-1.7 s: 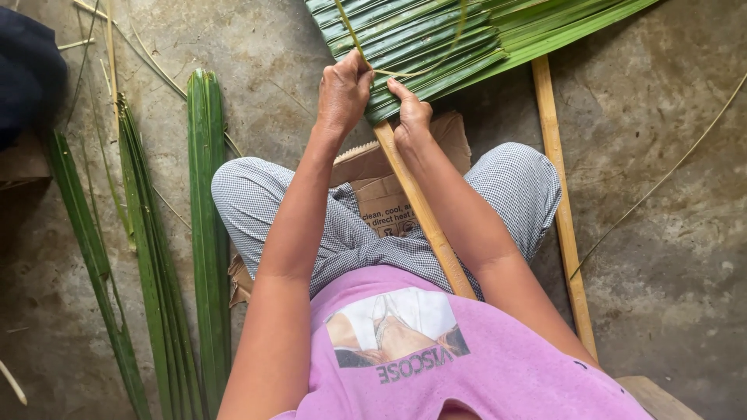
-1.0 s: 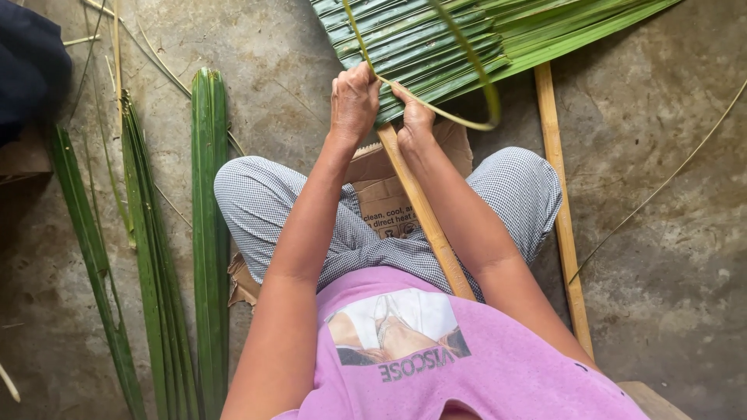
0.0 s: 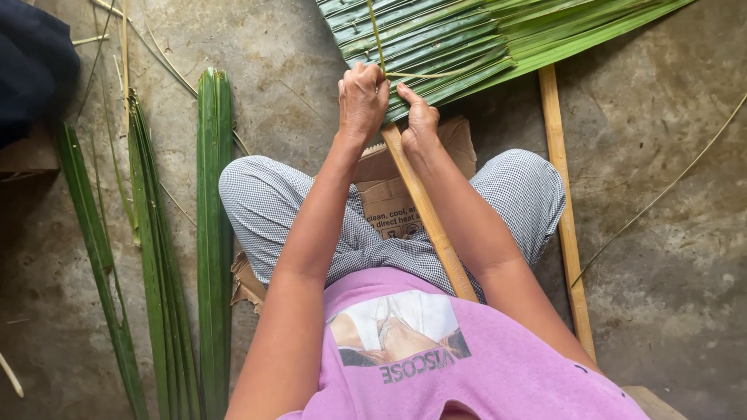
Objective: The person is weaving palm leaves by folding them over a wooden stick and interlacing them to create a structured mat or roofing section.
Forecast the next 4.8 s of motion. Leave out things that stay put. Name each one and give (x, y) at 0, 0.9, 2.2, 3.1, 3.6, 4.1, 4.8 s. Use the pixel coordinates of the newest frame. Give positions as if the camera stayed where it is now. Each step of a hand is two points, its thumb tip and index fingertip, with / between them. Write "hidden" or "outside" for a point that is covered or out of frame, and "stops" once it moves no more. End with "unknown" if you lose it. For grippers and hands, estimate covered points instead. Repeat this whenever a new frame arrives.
thin green stitching strip: (438, 75) (503, 44) (503, 44) (498, 65) (501, 66) (509, 58) (517, 65)
left hand: (384, 83)/(379, 86) (355, 94)/(357, 94) (372, 125)/(373, 115) (391, 121)/(387, 118) (394, 123)/(391, 120) (395, 123)/(392, 117) (389, 120)/(386, 117)

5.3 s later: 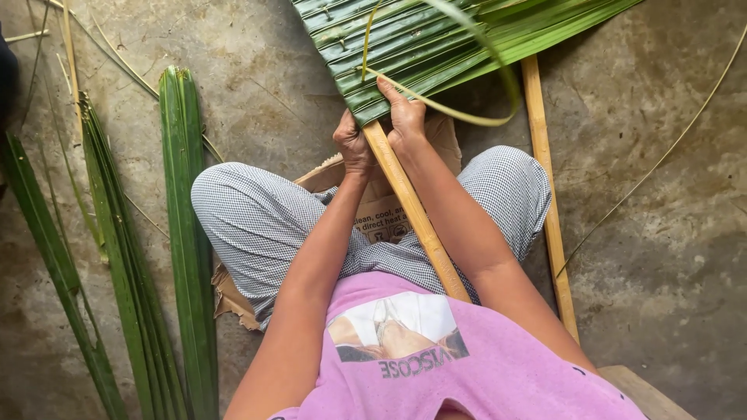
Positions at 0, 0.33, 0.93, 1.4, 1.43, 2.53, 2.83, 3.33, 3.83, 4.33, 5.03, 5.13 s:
thin green stitching strip: (493, 52) (480, 49) (449, 53) (445, 42) (445, 42) (370, 49) (349, 51) (346, 41) (354, 43) (371, 38) (355, 41) (399, 82)
left hand: (375, 115)/(370, 102) (372, 114)/(365, 101) (338, 109)/(343, 103) (368, 90)/(368, 93) (367, 90)/(367, 92) unknown
right hand: (382, 81)/(383, 85) (381, 81)/(385, 79) (371, 79)/(382, 94) (377, 81)/(388, 96) (375, 79)/(386, 95) (376, 80)/(376, 92) (375, 82)/(376, 99) (375, 80)/(374, 91) (376, 83)/(375, 93) (380, 80)/(378, 94) (372, 85)/(369, 89) (376, 84)/(386, 100)

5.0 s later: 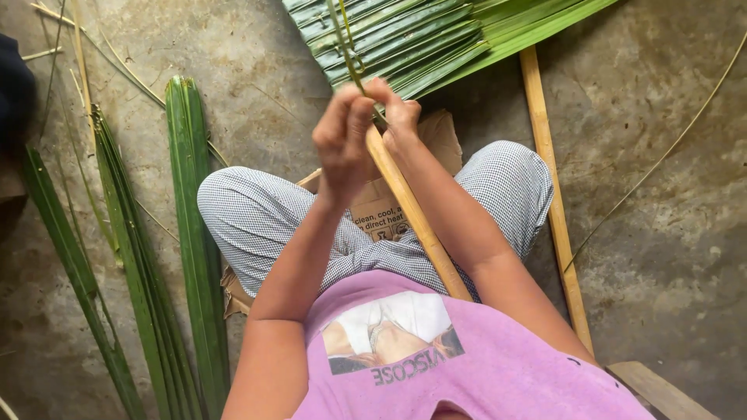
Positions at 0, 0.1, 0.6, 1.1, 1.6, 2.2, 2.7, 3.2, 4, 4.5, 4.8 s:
thin green stitching strip: (344, 49) (390, 89) (377, 55) (402, 85) (435, 124) (437, 119) (437, 100) (449, 71) stops
woven palm leaf panel: (421, 40) (418, 43) (420, 46) (410, 48) (404, 48) (398, 41) (398, 40) (413, 43) stops
flat wooden stick: (416, 212) (414, 218) (417, 216) (412, 221) (412, 218) (412, 212) (412, 210) (431, 214) (422, 218) (416, 221) (416, 221)
left hand: (369, 102)/(382, 100) (362, 125)/(365, 71) (376, 103)/(391, 98) (405, 135)/(416, 134) (441, 161)/(444, 153) (432, 155)/(440, 152) (434, 158)/(444, 154) (311, 151)/(302, 127) (316, 141)/(324, 136) (247, 139)/(249, 125) (157, 196)/(154, 192)
right hand: (374, 87)/(371, 91) (378, 87)/(388, 102) (380, 71)/(383, 88) (401, 113)/(387, 85) (380, 78)/(347, 115) (362, 76)/(353, 92) (361, 75)/(355, 91) (404, 134)/(380, 167) (377, 151)/(372, 165) (404, 134)/(405, 118) (399, 136)/(397, 122)

